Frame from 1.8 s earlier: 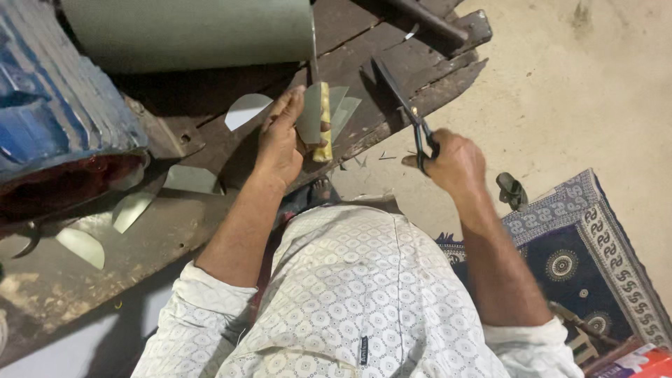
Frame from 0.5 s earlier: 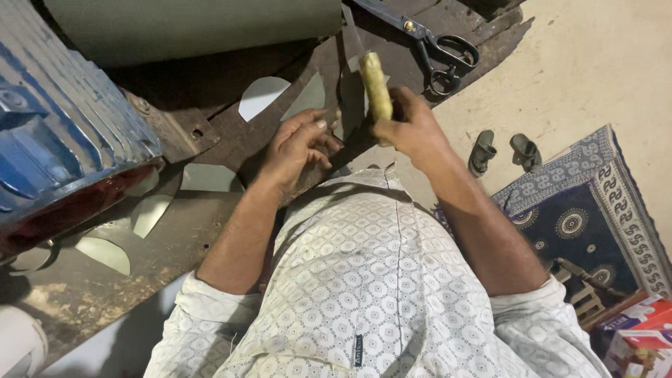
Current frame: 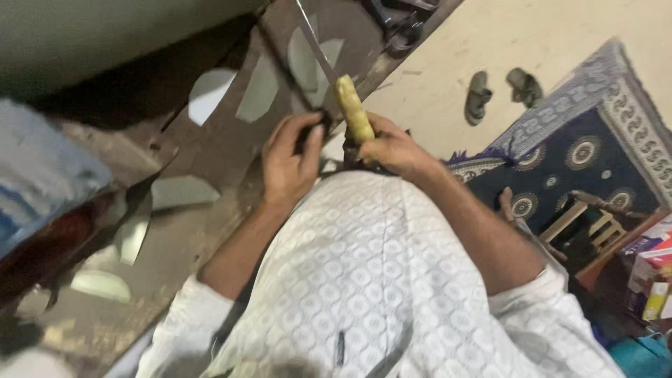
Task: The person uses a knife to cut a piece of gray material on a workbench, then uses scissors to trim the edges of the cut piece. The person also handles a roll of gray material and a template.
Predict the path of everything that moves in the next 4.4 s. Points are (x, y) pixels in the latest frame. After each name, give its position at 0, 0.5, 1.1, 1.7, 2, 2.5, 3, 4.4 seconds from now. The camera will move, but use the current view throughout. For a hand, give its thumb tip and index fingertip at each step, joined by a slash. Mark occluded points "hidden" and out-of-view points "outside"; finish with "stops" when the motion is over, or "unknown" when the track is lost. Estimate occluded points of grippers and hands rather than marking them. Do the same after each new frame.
knife with yellow handle: (344, 86) (497, 163) (500, 164) (490, 147) (487, 165) (491, 170) (480, 159) (419, 173)
small gray curved piece: hidden (377, 123) (377, 123) (377, 123) (377, 123) (380, 123) (402, 124) (282, 123)
left hand: (315, 127)/(313, 114) (349, 109)/(347, 101) (410, 151)/(403, 148) (406, 121)/(394, 110) (396, 112)/(379, 109) (391, 107)/(370, 107) (416, 109)/(414, 106) (314, 140)/(273, 100)
right hand: (354, 160)/(345, 130) (465, 184)/(470, 168) (489, 170)/(498, 154) (484, 155)/(491, 143) (482, 177)/(491, 169) (485, 180)/(494, 179) (478, 172)/(486, 164) (429, 184)/(427, 169)

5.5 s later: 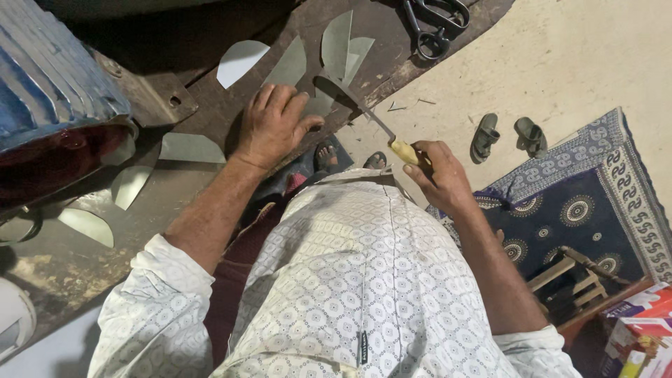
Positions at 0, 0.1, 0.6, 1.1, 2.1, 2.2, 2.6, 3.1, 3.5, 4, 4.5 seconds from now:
knife with yellow handle: (399, 147) (395, 151) (408, 151) (417, 143) (417, 163) (417, 163) (417, 164) (420, 164) (422, 165) (418, 162) (414, 144)
small gray curved piece: (316, 107) (316, 108) (313, 110) (315, 104) (321, 123) (321, 123) (319, 125) (321, 122) (320, 121) (314, 122) (313, 122)
left hand: (320, 124)/(304, 100) (321, 124)/(305, 98) (315, 123)/(308, 104) (316, 120)/(308, 108) (324, 141)/(312, 115) (324, 140)/(312, 117) (328, 149)/(313, 109) (319, 135)/(308, 121) (325, 143)/(311, 112) (304, 112)/(304, 101) (304, 122)/(311, 106)
right hand: (406, 167)/(415, 147) (402, 174)/(416, 154) (410, 159)/(418, 151) (418, 153)/(434, 142) (415, 172)/(430, 163) (415, 174)/(431, 162) (414, 175)/(431, 165) (419, 174)/(433, 164) (422, 175)/(436, 166) (419, 172)/(433, 164) (416, 153)/(432, 140)

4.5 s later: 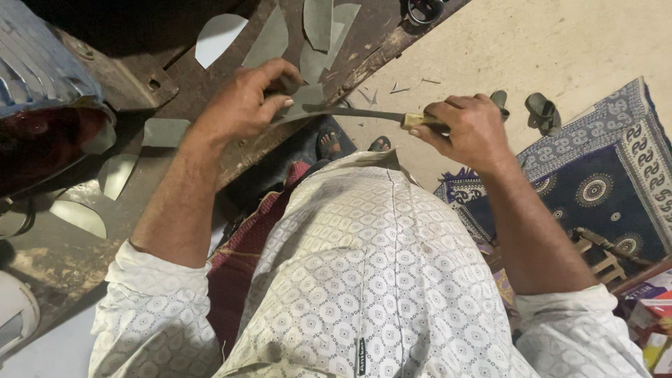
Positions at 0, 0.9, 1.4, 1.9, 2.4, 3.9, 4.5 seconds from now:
knife with yellow handle: (411, 121) (407, 109) (397, 114) (365, 119) (344, 132) (421, 91) outside
gray pointed curved piece: (269, 40) (269, 40) (269, 40) (269, 40) (269, 40) (269, 40) (277, 27)
gray half-round piece: (318, 22) (318, 22) (318, 22) (318, 22) (318, 22) (318, 22) (310, 2)
left hand: (291, 102)/(298, 84) (306, 106)/(304, 96) (298, 108)/(306, 92) (306, 113)/(313, 89) (299, 101)/(306, 90) (309, 116)/(307, 90) (293, 56)/(288, 31)
right hand: (413, 131)/(429, 116) (410, 119)/(432, 104) (399, 123)/(419, 115) (364, 129)/(388, 121) (347, 146)/(366, 142) (418, 127)/(436, 92) (338, 61)/(330, 2)

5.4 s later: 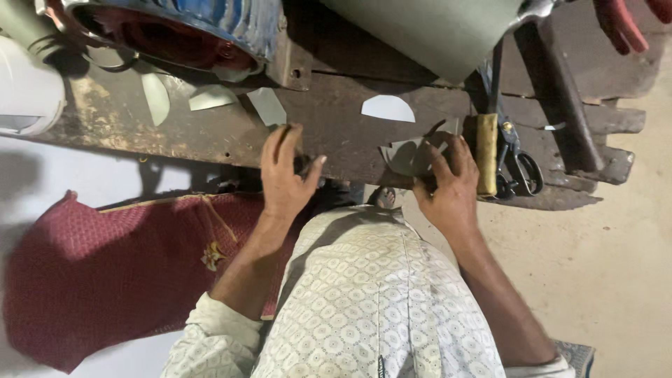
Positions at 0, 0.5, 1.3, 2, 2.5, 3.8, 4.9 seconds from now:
gray trapezoid piece: (267, 106) (280, 111) (330, 155) (321, 153) (321, 196) (241, 158) (211, 161)
gray pointed curved piece: (400, 155) (400, 155) (398, 129) (365, 154) (339, 151) (315, 138) (256, 121)
gray half-round piece: (433, 147) (434, 124) (456, 94) (417, 119) (376, 130) (188, 97) (188, 97)
gray elongated curved piece: (449, 131) hidden hidden (440, 149) hidden (324, 113) (324, 113)
left hand: (323, 157)/(296, 125) (284, 125)/(243, 77) (331, 160)/(341, 147) (316, 158)/(319, 146) (317, 200)/(319, 195) (241, 153)/(248, 149) (214, 154)/(222, 152)
right hand: (418, 181)/(430, 144) (412, 167)/(451, 139) (384, 143)/(418, 111) (365, 157)/(400, 128) (345, 151)/(373, 127) (328, 153)/(331, 122) (276, 138)/(281, 110)

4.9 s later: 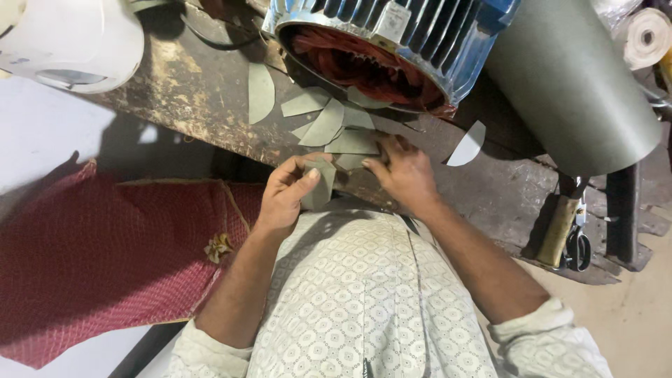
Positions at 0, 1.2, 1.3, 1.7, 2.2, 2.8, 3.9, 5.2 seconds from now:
gray trapezoid piece: (318, 183) (450, 202) (459, 203) (454, 201) (442, 191) (442, 187) (454, 191) (461, 193)
gray pointed curved piece: (353, 143) (334, 125) stops
left hand: (314, 173)/(319, 170) (459, 201)/(454, 191) (465, 201)/(459, 190) (464, 195)/(453, 186) (464, 188)/(450, 176) (457, 181)/(448, 166) (472, 189)/(460, 173) (477, 190)/(473, 175)
right hand: (362, 162)/(373, 134) (508, 262)/(519, 256) (512, 268)/(523, 261) (472, 273)/(477, 263) (463, 281)/(467, 271) (417, 292)/(421, 285) outside outside

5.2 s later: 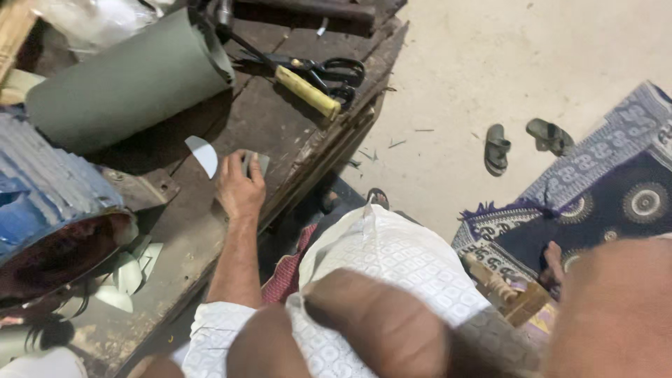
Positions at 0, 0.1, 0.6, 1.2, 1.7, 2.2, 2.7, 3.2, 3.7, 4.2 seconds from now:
white half-round template: (203, 155) (203, 155) (203, 155) (203, 155) (203, 155) (203, 155) (213, 145) (213, 139) (238, 148) (229, 142)
gray trapezoid piece: (257, 164) (258, 164) (256, 164) (261, 172) (268, 171) (265, 175) (258, 182) (270, 155) (273, 126) (266, 128)
left hand: (255, 151)/(244, 148) (256, 151)/(245, 148) (254, 148)/(244, 146) (259, 171)/(249, 164) (272, 163)/(253, 162) (267, 175)/(253, 163) (235, 150)/(203, 141) (235, 146)/(195, 124) (242, 150)/(246, 155) (241, 159)/(236, 152)
right hand: outside/(210, 376) outside/(187, 334) (377, 107)/(305, 129) (435, 250)/(409, 234) (353, 187)/(351, 169) (294, 108)/(294, 76) (274, 179)/(267, 157) (291, 155)/(289, 144) (290, 135)/(288, 120) (282, 136)/(283, 133)

